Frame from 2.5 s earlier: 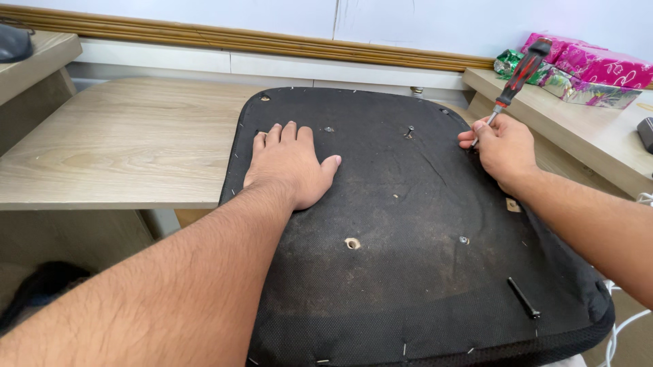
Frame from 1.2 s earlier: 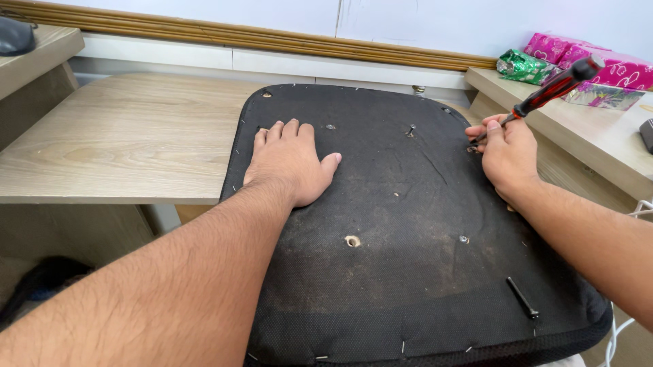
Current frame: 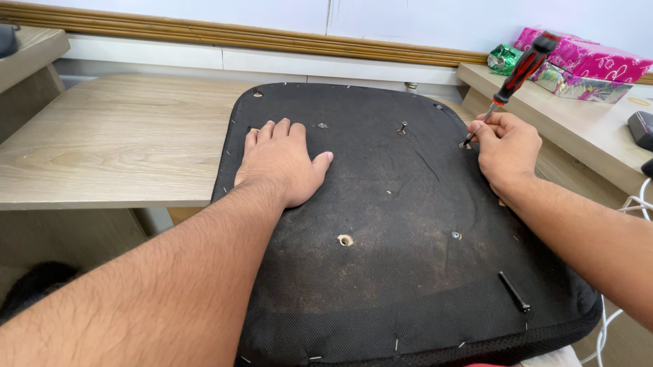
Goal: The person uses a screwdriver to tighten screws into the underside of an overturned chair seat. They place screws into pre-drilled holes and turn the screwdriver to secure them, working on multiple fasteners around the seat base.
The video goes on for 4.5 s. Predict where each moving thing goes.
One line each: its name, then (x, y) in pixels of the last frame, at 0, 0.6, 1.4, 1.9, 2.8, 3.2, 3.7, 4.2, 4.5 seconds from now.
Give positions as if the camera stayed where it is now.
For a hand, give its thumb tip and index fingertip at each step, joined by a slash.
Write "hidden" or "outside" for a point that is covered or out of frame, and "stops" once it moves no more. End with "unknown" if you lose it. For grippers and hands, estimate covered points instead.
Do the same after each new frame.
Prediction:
red and black screwdriver: (508, 89) (504, 87) (514, 90) (509, 87) (514, 87) (518, 87) (518, 90) (521, 90) (517, 85)
right hand: (477, 123)/(477, 122) (473, 124)/(479, 120) (479, 124)/(483, 117) (477, 125)/(483, 119) (478, 127)/(483, 116) (477, 126)/(485, 116) (481, 128)/(491, 111) (478, 129)/(492, 110) (472, 132)/(483, 121)

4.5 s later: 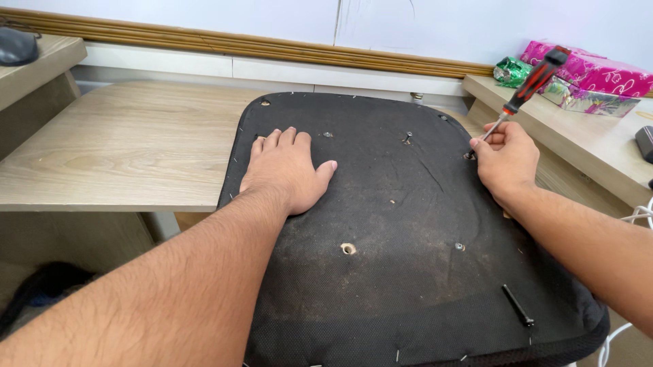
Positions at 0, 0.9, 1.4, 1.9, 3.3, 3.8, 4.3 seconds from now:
red and black screwdriver: (521, 97) (510, 92) (518, 98) (518, 99) (521, 102) (517, 99) (542, 105)
left hand: (329, 163)/(301, 136) (328, 163)/(298, 137) (328, 162)/(300, 135) (328, 163)/(299, 136) (345, 161)/(315, 136) (395, 179)/(375, 147) (395, 180)/(375, 151)
right hand: (476, 142)/(487, 132) (474, 138)/(477, 134) (476, 138)/(476, 137) (476, 134)/(476, 134) (484, 139)/(483, 135) (484, 140)/(483, 136) (497, 133)/(497, 129)

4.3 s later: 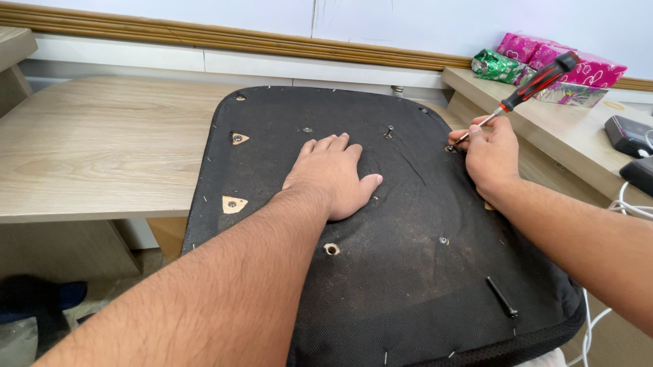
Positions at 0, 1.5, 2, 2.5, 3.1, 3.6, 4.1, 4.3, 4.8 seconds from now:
red and black screwdriver: (517, 97) (486, 84) (479, 87) (494, 88) (492, 86) (495, 90) (499, 93) (503, 93) (491, 88)
right hand: (475, 126)/(475, 122) (458, 130)/(463, 121) (458, 130)/(457, 120) (461, 131)/(462, 124) (457, 134)/(462, 124) (459, 133)/(463, 124) (456, 133)/(462, 125) (456, 134)/(465, 124) (457, 133)/(457, 124)

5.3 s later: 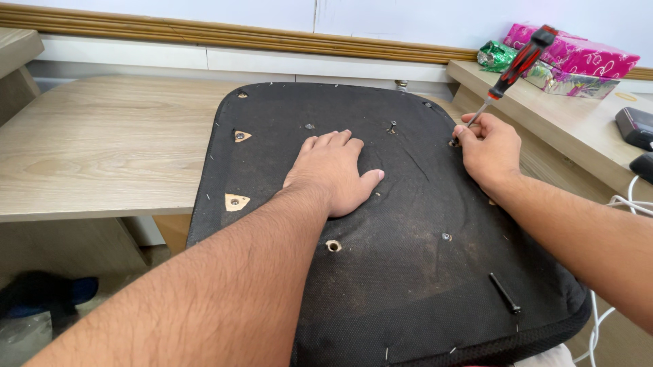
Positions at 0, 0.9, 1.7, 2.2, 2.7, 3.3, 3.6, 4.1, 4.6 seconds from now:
red and black screwdriver: (505, 83) (505, 84) (511, 85) (515, 87) (511, 82) (499, 77) (497, 79) (481, 76) (472, 76)

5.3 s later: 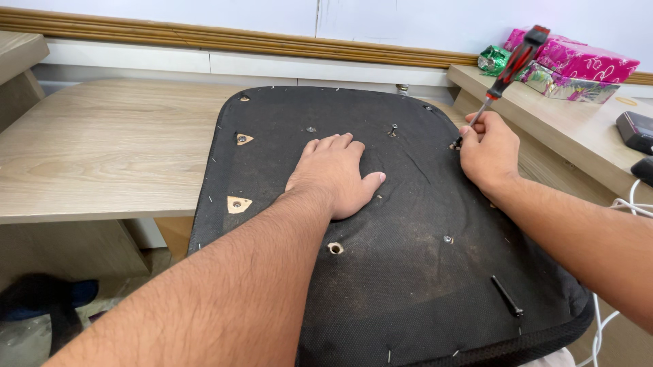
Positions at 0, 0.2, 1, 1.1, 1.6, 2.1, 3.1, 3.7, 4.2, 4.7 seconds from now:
red and black screwdriver: (501, 84) (508, 90) (508, 86) (508, 85) (519, 83) (387, 124) (345, 144) (336, 154) stops
black screw: (457, 142) (457, 143) (458, 141) (458, 140) (458, 134) (460, 138) (464, 145) (473, 148) stops
right hand: (466, 128)/(471, 120) (464, 130)/(475, 123) (468, 126)/(479, 106) (468, 125)/(481, 102) (470, 113)/(472, 99) (407, 148)/(400, 153) (449, 146)/(459, 133) (455, 144)/(458, 133) (453, 145)/(461, 134) (456, 146)/(464, 129)

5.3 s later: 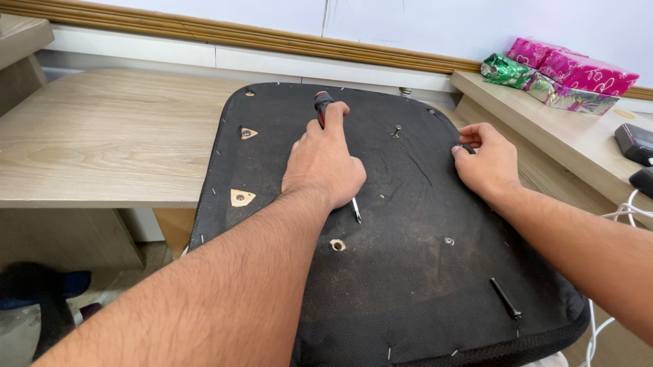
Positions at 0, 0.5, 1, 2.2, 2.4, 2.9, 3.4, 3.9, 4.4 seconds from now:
right hand: (455, 146)/(463, 130) (454, 146)/(457, 143) (455, 146)/(461, 144) (462, 145)/(461, 130) (456, 147)/(464, 132) (454, 145)/(456, 123) (456, 146)/(456, 126) (459, 148)/(454, 124) (455, 147)/(451, 129)

